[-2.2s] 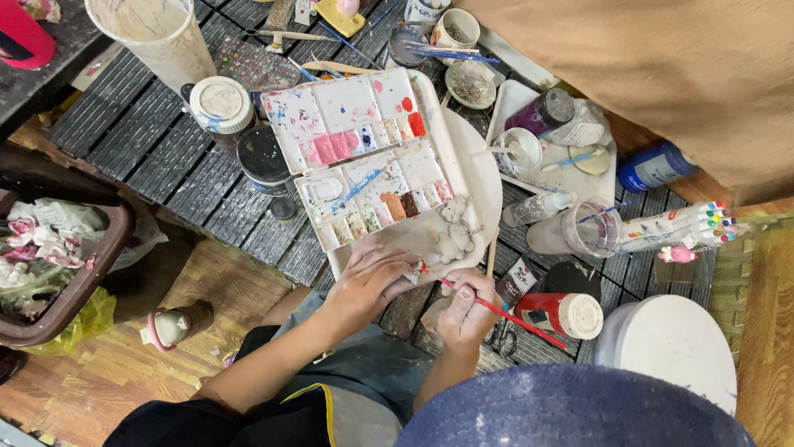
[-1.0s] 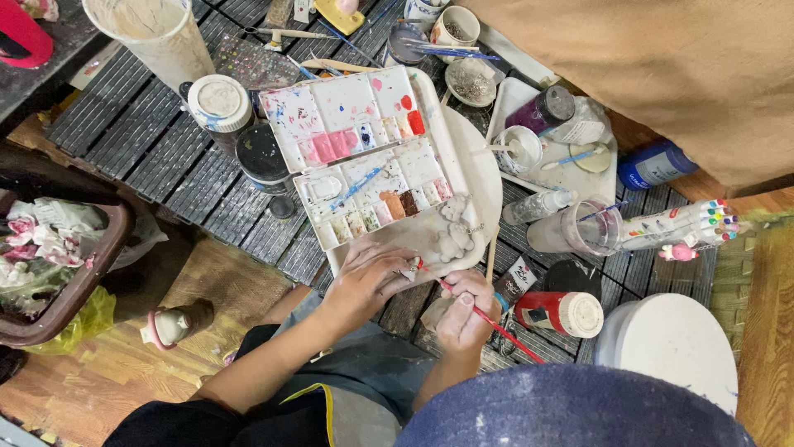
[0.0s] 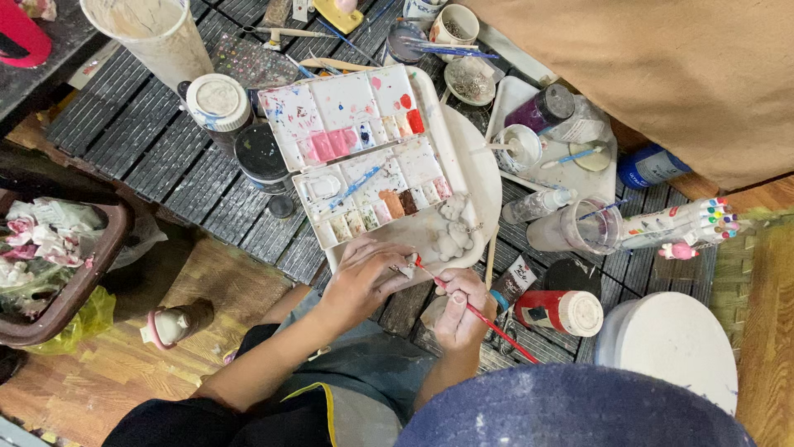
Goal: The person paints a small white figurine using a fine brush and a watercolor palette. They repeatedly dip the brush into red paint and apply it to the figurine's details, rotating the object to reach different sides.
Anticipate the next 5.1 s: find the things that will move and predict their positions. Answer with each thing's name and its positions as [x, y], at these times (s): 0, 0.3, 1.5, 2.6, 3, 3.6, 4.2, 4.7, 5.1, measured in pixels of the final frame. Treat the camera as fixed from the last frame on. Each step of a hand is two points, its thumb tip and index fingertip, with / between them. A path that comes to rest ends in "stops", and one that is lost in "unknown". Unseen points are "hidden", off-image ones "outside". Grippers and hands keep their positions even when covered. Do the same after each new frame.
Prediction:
small white clay figurine: [409, 266] [409, 265] [402, 261] [389, 260] [389, 260] [389, 260] [383, 255] stops
fine red paintbrush: [480, 315] [480, 315] [508, 309] [478, 272] [478, 272] [478, 271] [471, 294] [461, 299] [465, 302]
left hand: [409, 284]/[401, 263] [409, 283]/[401, 262] [400, 278]/[391, 252] [377, 268]/[381, 243] [377, 269]/[381, 244] [378, 270]/[381, 245] [366, 261]/[374, 237] stops
right hand: [460, 289]/[452, 283] [459, 288]/[452, 282] [499, 296]/[493, 285] [451, 261]/[448, 255] [452, 258]/[449, 255] [459, 259]/[455, 254] [450, 280]/[450, 268] [437, 280]/[436, 268] [435, 281]/[433, 269]

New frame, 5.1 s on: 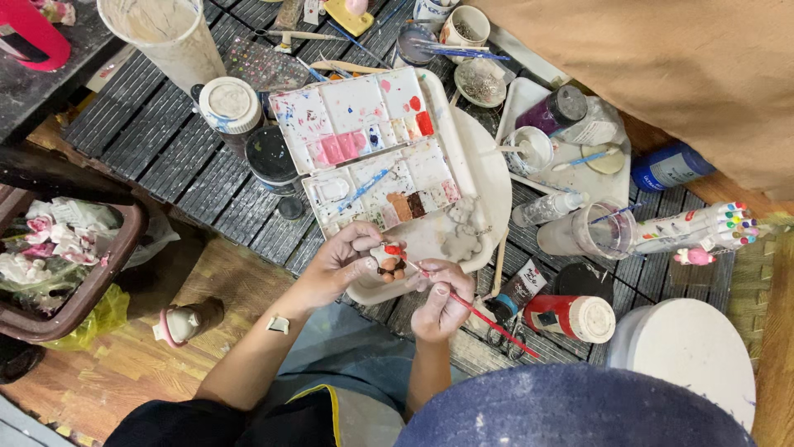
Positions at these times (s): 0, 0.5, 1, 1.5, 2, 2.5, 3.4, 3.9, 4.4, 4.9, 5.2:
fine red paintbrush: [471, 308] [473, 309] [473, 303] [477, 304] [479, 300] [484, 300] [496, 294] [489, 316] [474, 319] [457, 322] [460, 322]
left hand: [373, 262]/[382, 238] [375, 263]/[383, 239] [374, 263]/[382, 239] [376, 263]/[382, 240] [378, 269]/[383, 240] [383, 273]/[385, 242] [396, 286]/[386, 278] stops
right hand: [442, 286]/[440, 274] [443, 286]/[440, 274] [444, 285]/[444, 272] [447, 286]/[446, 273] [455, 284]/[450, 273] [457, 284]/[452, 273] [477, 283]/[466, 277] [455, 293]/[453, 284] [449, 298]/[444, 288] [437, 302]/[438, 290] [440, 301]/[440, 290]

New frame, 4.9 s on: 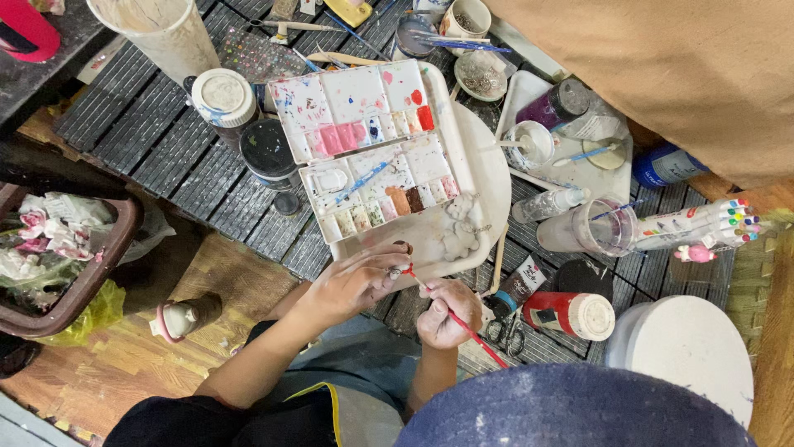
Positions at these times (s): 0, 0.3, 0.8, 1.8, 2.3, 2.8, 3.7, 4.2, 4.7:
small white clay figurine: [399, 263] [399, 263] [399, 260] [354, 242] [385, 243] [387, 245] [389, 244] stops
fine red paintbrush: [459, 320] [462, 321] [479, 319] [457, 144] [490, 266] [468, 269] [464, 267] [463, 267] [467, 255]
left hand: [395, 280]/[384, 276] [396, 281]/[383, 277] [395, 278]/[375, 276] [349, 258]/[311, 254] [368, 268]/[366, 263] [364, 266]/[360, 272] [364, 269]/[352, 279] [364, 265]/[349, 278] [366, 278]/[350, 283]
right hand: [439, 300]/[440, 288] [443, 299]/[442, 287] [469, 311]/[468, 293] [429, 138]/[439, 135] [471, 248]/[473, 240] [453, 265]/[448, 258] [445, 262]/[441, 254] [442, 263]/[439, 253] [449, 252]/[444, 245]

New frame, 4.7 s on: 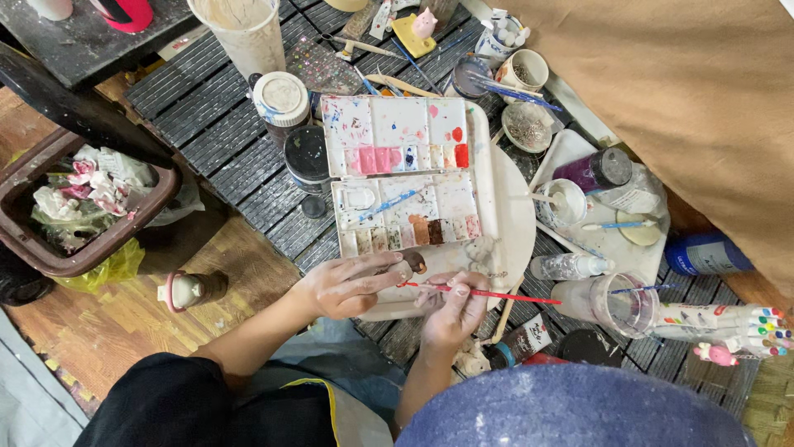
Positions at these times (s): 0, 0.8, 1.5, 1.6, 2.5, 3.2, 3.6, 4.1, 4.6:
fine red paintbrush: [481, 293] [484, 291] [494, 296] [495, 299] [508, 296] [506, 316] [509, 312] [509, 308] [514, 307]
left hand: [376, 292]/[360, 294] [383, 284]/[364, 293] [381, 277]/[378, 277] [394, 287]/[373, 277] [405, 287]/[390, 271] [406, 296]/[391, 276] [408, 297]/[392, 280] stops
right hand: [464, 285]/[460, 278] [467, 283]/[462, 275] [488, 288]/[478, 282] [492, 291]/[480, 282] [493, 284]/[482, 283] [476, 288]/[475, 284] [479, 287]/[476, 284] [477, 285]/[476, 283] [492, 286]/[485, 285]

